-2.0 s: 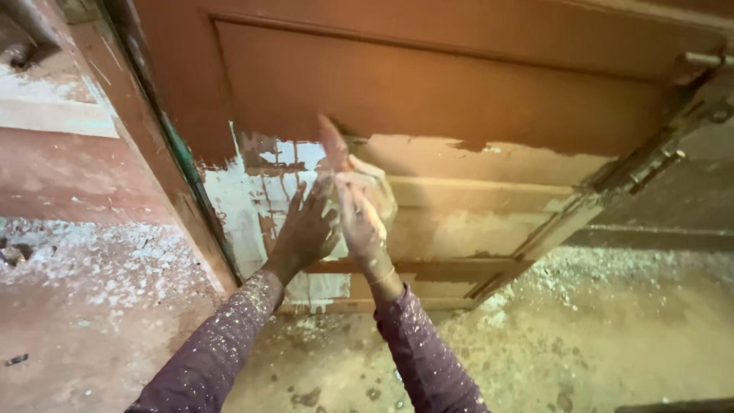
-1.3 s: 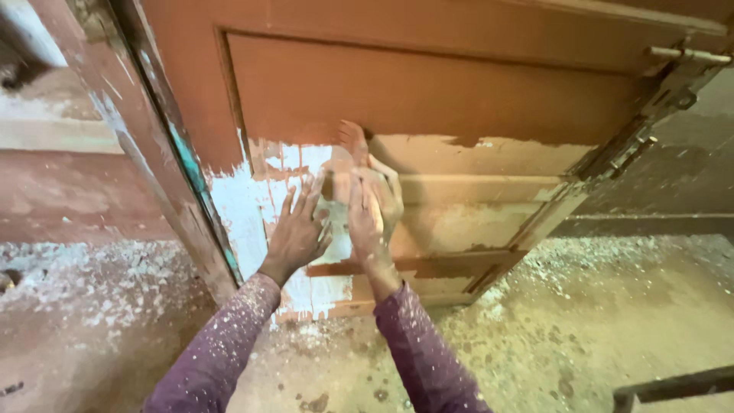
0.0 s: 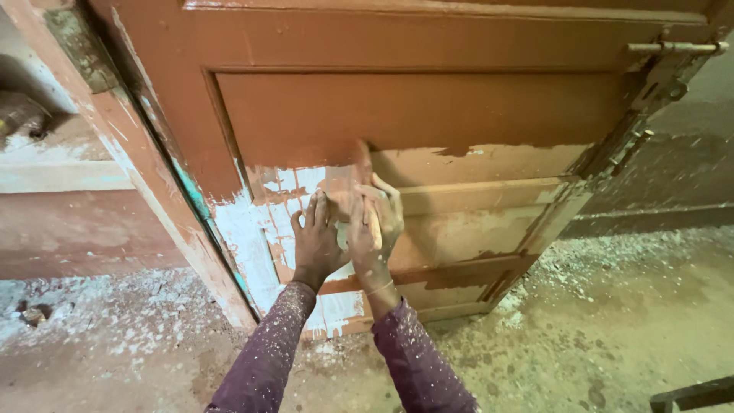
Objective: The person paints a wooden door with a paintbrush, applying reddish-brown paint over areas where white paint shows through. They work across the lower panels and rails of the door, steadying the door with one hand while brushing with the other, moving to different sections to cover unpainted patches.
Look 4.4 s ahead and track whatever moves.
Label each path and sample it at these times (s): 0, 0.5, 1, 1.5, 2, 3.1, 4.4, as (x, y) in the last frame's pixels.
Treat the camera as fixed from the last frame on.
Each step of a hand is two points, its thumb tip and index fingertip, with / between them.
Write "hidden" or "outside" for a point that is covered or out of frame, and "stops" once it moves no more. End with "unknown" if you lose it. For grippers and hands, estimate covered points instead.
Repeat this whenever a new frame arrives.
wooden-handled paintbrush: (367, 187) (332, 185) (310, 188) (280, 187) (330, 188) (381, 208) (280, 227)
left hand: (351, 243)/(331, 219) (349, 235)/(334, 204) (344, 228)/(327, 200) (338, 238)/(301, 197) (346, 240)/(329, 217) (367, 226)/(382, 227) (260, 267)/(286, 268)
right hand: (358, 196)/(357, 192) (322, 197)/(319, 192) (303, 202)/(303, 195) (277, 203)/(275, 194) (319, 200)/(317, 193) (381, 225)/(377, 207) (280, 249)/(289, 219)

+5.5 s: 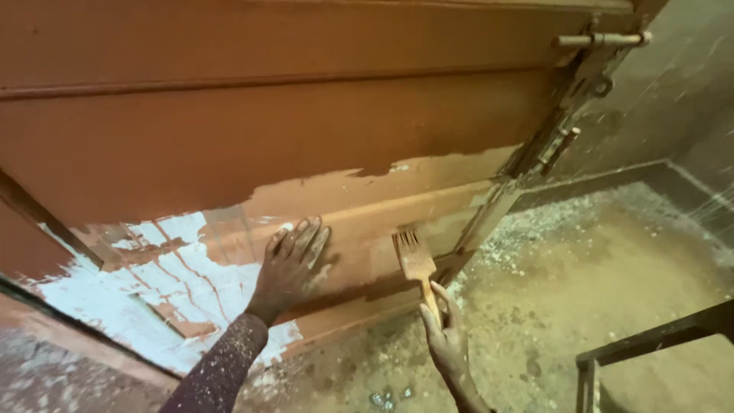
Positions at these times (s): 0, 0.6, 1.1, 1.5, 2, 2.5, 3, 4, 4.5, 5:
wooden-handled paintbrush: (421, 273) (409, 211) (406, 193) (367, 207) (386, 220) (398, 204) (388, 219) (517, 152) (526, 149) (510, 176)
left hand: (329, 272)/(334, 238) (346, 254)/(338, 224) (340, 250)/(332, 226) (333, 249)/(318, 227) (343, 248)/(332, 206) (345, 251)/(342, 212) (354, 253)/(345, 211) (416, 230)/(441, 199) (431, 254)/(432, 208) (450, 253)/(438, 207)
right hand: (426, 307)/(433, 285) (411, 250)/(425, 223) (406, 234)/(421, 202) (372, 248)/(382, 216) (385, 256)/(400, 223) (393, 248)/(409, 219) (386, 252)/(402, 234) (515, 189)/(526, 165) (536, 172)/(539, 153) (524, 195)/(517, 179)

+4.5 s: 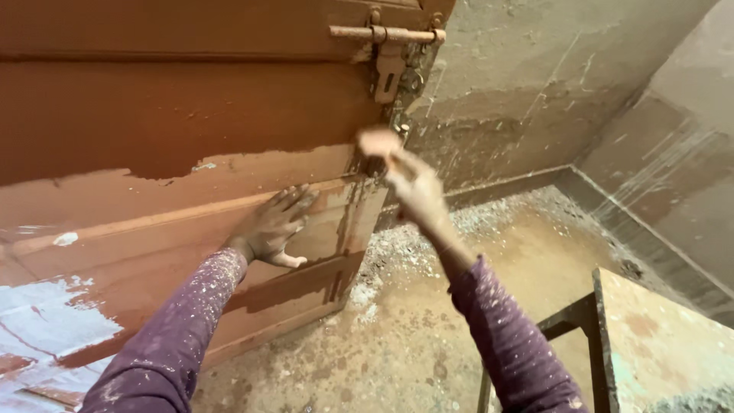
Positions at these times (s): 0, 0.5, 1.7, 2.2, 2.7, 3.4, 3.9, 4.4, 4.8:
wooden-handled paintbrush: (387, 150) (377, 179) (381, 181) (383, 197) (378, 210) (401, 136) (400, 148) (395, 161) (377, 233)
left hand: (304, 262)/(309, 213) (321, 260)/(313, 212) (347, 243)/(319, 213) stops
right hand: (394, 174)/(402, 155) (389, 198)/(387, 181) (391, 197)/(391, 183) (390, 208)/(395, 194) (383, 215)/(384, 202) (404, 163)/(410, 141) (411, 174)/(415, 157) (406, 183)/(412, 167) (380, 237)/(379, 229)

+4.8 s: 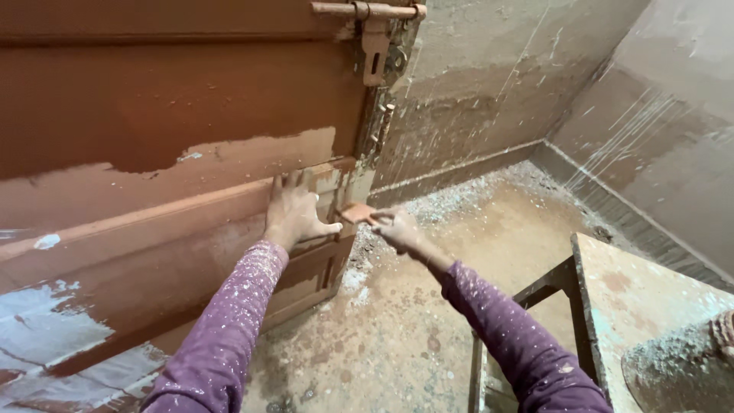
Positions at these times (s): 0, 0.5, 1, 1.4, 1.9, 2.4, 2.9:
wooden-handled paintbrush: (366, 216) (365, 204) (364, 190) (372, 132) (376, 114) stops
left hand: (339, 232)/(305, 204) (336, 231)/(307, 204) (322, 241)/(320, 184) (309, 228)/(315, 178) (319, 242)/(310, 177) (324, 249)/(308, 174) (320, 244)/(303, 204)
right hand: (370, 218)/(368, 212) (367, 207)/(367, 198) (374, 200)/(369, 191) (382, 163)/(383, 143) (391, 145)/(391, 129) (392, 140)/(394, 120) (386, 141)/(389, 118)

